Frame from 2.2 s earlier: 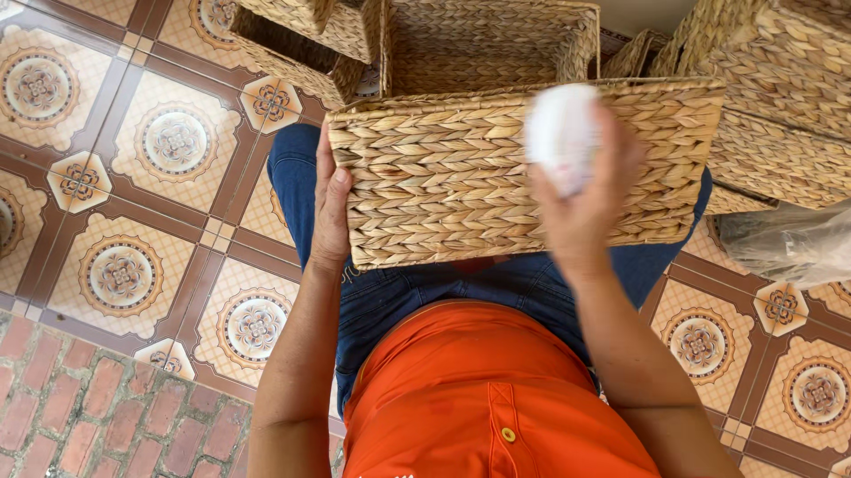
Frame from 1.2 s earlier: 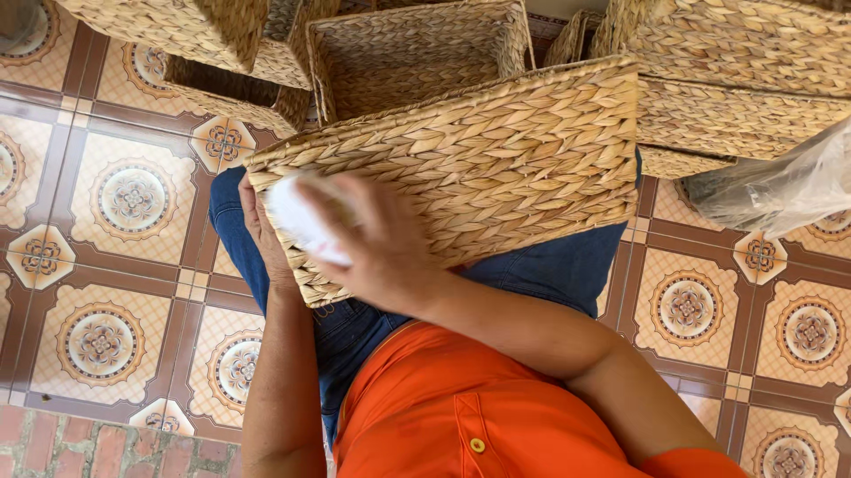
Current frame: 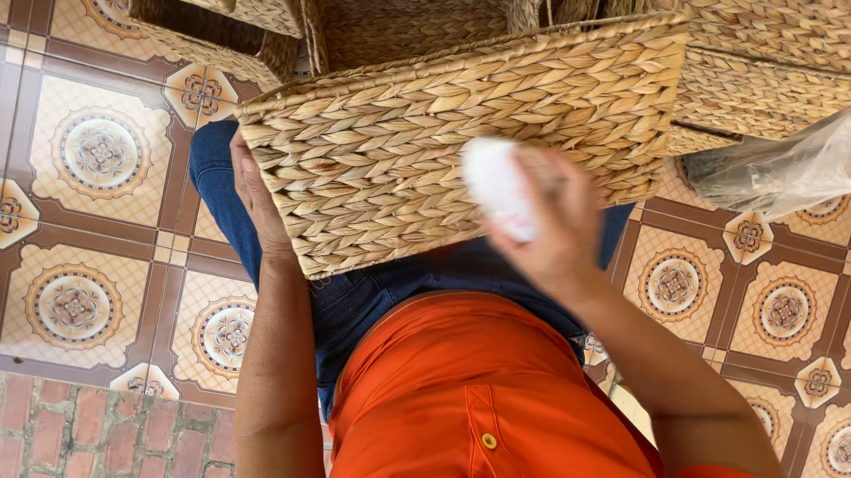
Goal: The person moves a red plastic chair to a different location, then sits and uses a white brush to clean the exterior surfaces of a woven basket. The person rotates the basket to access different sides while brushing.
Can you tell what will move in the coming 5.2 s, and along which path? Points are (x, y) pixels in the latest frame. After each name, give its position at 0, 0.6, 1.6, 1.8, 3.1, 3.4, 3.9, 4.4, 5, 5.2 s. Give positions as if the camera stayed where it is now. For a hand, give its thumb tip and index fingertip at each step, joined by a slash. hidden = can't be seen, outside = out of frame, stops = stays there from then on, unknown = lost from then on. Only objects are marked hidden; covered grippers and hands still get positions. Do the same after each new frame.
rectangular woven basket: (468, 143) (474, 138) (458, 143) (462, 143) (493, 142) (485, 140) (466, 147) (467, 141) (473, 146) (475, 139)
white scrub brush: (503, 189) (329, 271) (332, 218) (511, 119) (508, 125) (261, 276) (636, 135) (305, 223) (591, 117) (414, 209)
left hand: (241, 158)/(257, 123) (246, 153)/(266, 128) (266, 165)/(254, 138) (251, 157)/(259, 139) (269, 148)/(276, 118) (260, 151)/(270, 123) (259, 164)/(265, 125) (245, 170)/(252, 126) (257, 166)/(260, 119) (252, 164)/(259, 123)
right hand: (487, 216)/(519, 153) (349, 301)/(318, 252) (341, 259)/(325, 186) (494, 160)/(537, 89) (485, 162)/(529, 100) (277, 298)/(232, 245) (585, 167)/(661, 105) (317, 258)/(299, 188) (554, 154)/(622, 90) (410, 242)/(424, 178)

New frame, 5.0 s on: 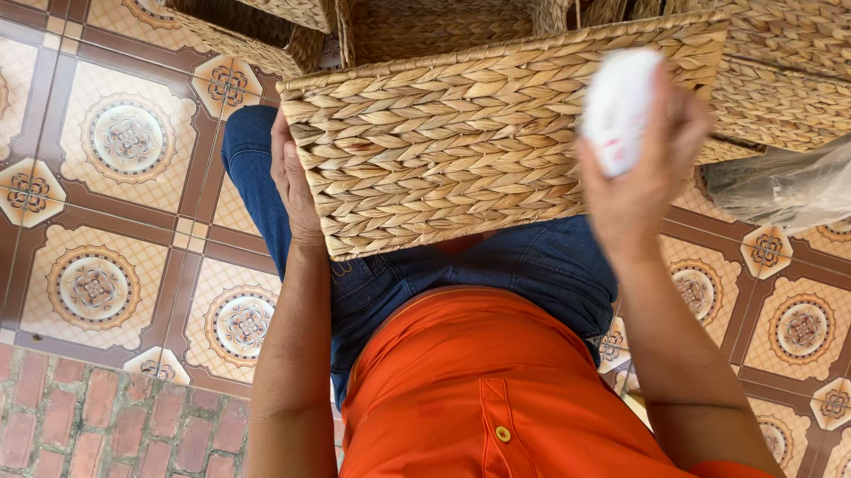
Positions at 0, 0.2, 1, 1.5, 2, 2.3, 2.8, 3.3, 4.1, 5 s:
rectangular woven basket: (499, 137) (500, 131) (496, 134) (496, 129) (500, 136) (499, 133) (496, 136) (499, 130) (489, 139) outside
white scrub brush: (621, 110) (439, 193) (590, 181) (404, 212) (537, 111) (350, 148) (609, 96) (427, 235) (674, 193) (628, 184)
left hand: (286, 144)/(290, 100) (281, 143)/(289, 104) (280, 143)/(292, 108) (277, 141)/(294, 115) (286, 142)/(297, 112) (281, 143)/(291, 112) (286, 138)/(297, 110) (280, 141)/(294, 119) (714, 60)/outside outside
right hand: (580, 148)/(656, 83) (431, 228)/(454, 160) (564, 208)/(623, 159) (407, 249)/(408, 191) (508, 150)/(569, 79) (361, 193)/(364, 111) (569, 138)/(650, 72) (426, 271)/(427, 219) (693, 198)/(703, 166) (630, 196)/(660, 154)

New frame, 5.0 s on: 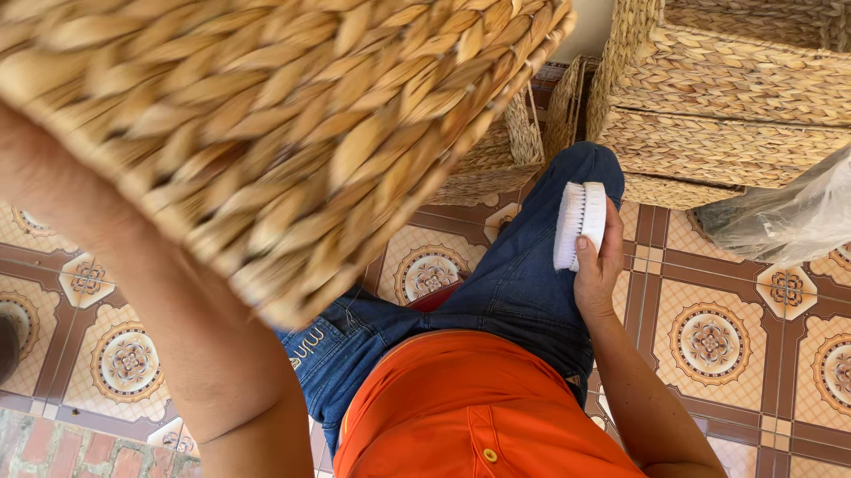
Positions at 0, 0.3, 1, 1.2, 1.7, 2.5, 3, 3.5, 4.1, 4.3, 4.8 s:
rectangular woven basket: (286, 113) (303, 161) (439, 166) (440, 165) (432, 158) stops
white scrub brush: (580, 226) (562, 218) (581, 219) (568, 197) (437, 174) (425, 162) (423, 157) (529, 135) (372, 245) (508, 202) (362, 251)
left hand: (181, 15)/(204, 74) (208, 75)/(236, 118) (315, 119)/(330, 148) (339, 142)/(342, 153) (323, 126)/(332, 138) (307, 138)/(329, 121) stops
right hand: (582, 236)/(605, 198) (564, 230)/(583, 190) (592, 225)/(602, 190) (564, 210)/(596, 163) (431, 207)/(446, 151) (422, 192)/(441, 135) (411, 187)/(443, 130) (506, 163)/(549, 113) (383, 275)/(379, 226) (492, 224)/(522, 177) (374, 279)/(368, 227)

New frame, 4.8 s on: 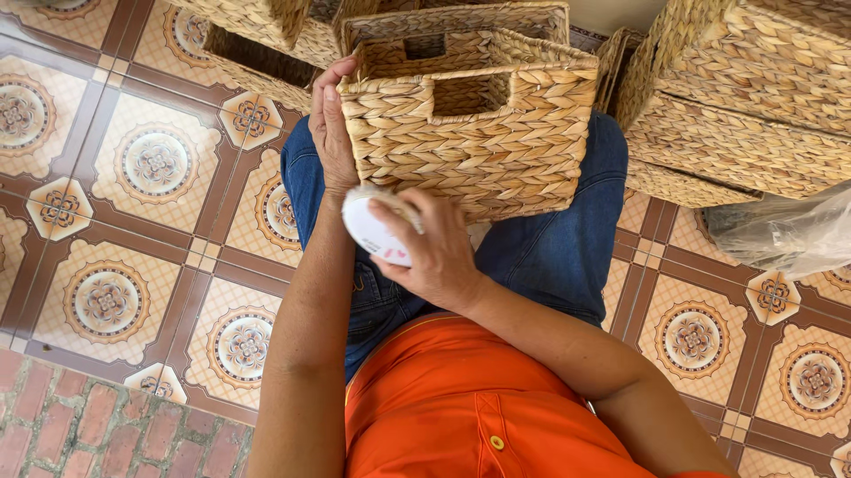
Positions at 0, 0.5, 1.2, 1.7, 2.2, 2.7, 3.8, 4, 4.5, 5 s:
white scrub brush: (380, 226) (584, 173) (586, 163) (435, 180) (515, 122) (579, 117) (379, 218) (399, 222) (478, 214) (554, 198)
left hand: (327, 88)/(350, 67) (331, 90)/(354, 69) (332, 91)/(352, 67) (328, 89)/(349, 68) (330, 91)/(351, 69) (342, 90)/(358, 69) (344, 88)/(358, 65) (343, 90)/(357, 68) stops
right hand: (387, 256)/(392, 202) (548, 192)/(612, 152) (548, 183)/(608, 136) (424, 204)/(462, 144) (491, 152)/(558, 97) (535, 143)/(609, 102) (386, 248)/(392, 191) (404, 252)/(406, 201) (470, 239)/(495, 196) (529, 223)/(567, 179)

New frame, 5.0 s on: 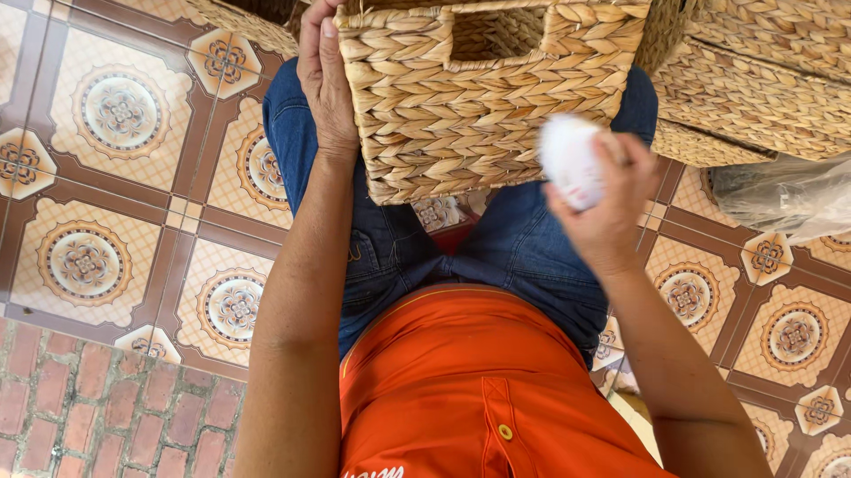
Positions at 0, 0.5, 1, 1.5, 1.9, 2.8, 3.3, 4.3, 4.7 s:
rectangular woven basket: (488, 82) (484, 75) (484, 80) (477, 82) (486, 85) (482, 88) (484, 86) (467, 91) (457, 76)
white scrub brush: (573, 161) (381, 199) (615, 133) (458, 135) (589, 100) (444, 93) (613, 94) (598, 147) (599, 154)
left hand: (326, 27)/(344, 6) (319, 29)/outside (326, 28)/outside (322, 26)/outside (327, 27)/outside (326, 29)/(342, 1) (330, 31)/(345, 1) outside (649, 23)/outside
right hand: (542, 187)/(592, 140) (395, 232)/(389, 179) (569, 158)/(647, 116) (447, 167)/(486, 106) (539, 123)/(629, 74) (416, 132)/(470, 55) (560, 123)/(645, 66) (563, 165)/(642, 129) (570, 171)/(648, 132)

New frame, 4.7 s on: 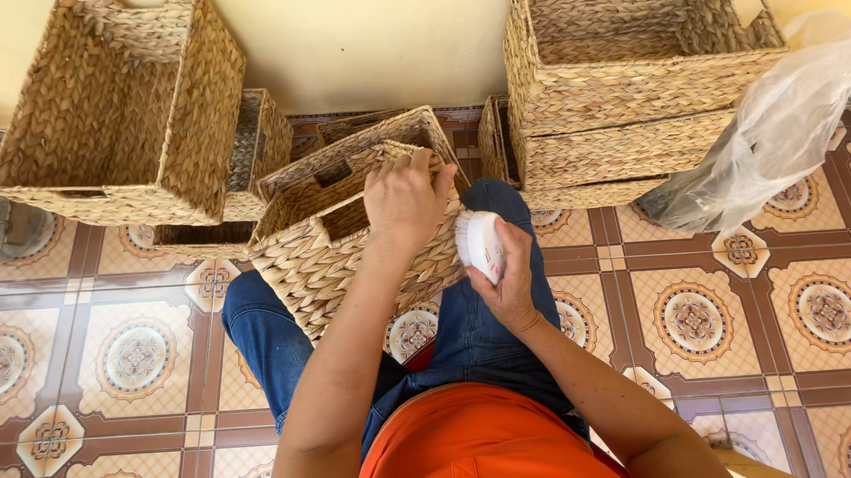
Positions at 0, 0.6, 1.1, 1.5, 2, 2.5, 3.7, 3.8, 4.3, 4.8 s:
rectangular woven basket: (356, 236) (323, 244) (383, 250) (393, 254) (399, 262) (399, 252) (410, 254) stops
white scrub brush: (480, 246) (499, 236) (591, 178) (563, 206) (539, 196) (292, 294) (430, 204) (502, 164) (287, 365) (508, 227)
left hand: (450, 163)/(423, 155) (226, 180)/(238, 222) (87, 303)/(140, 311) (167, 288)/(203, 310) (186, 278)/(225, 295) (180, 294)/(224, 299) (196, 286)/(234, 282) stops
right hand: (470, 265)/(501, 219) (495, 255)/(521, 211) (610, 183)/(590, 158) (572, 207)/(570, 189) (525, 216)/(558, 174) (316, 331)/(293, 272) (429, 239)/(433, 182) (495, 203)/(508, 146) (306, 388)/(275, 338) (500, 261)/(513, 207)

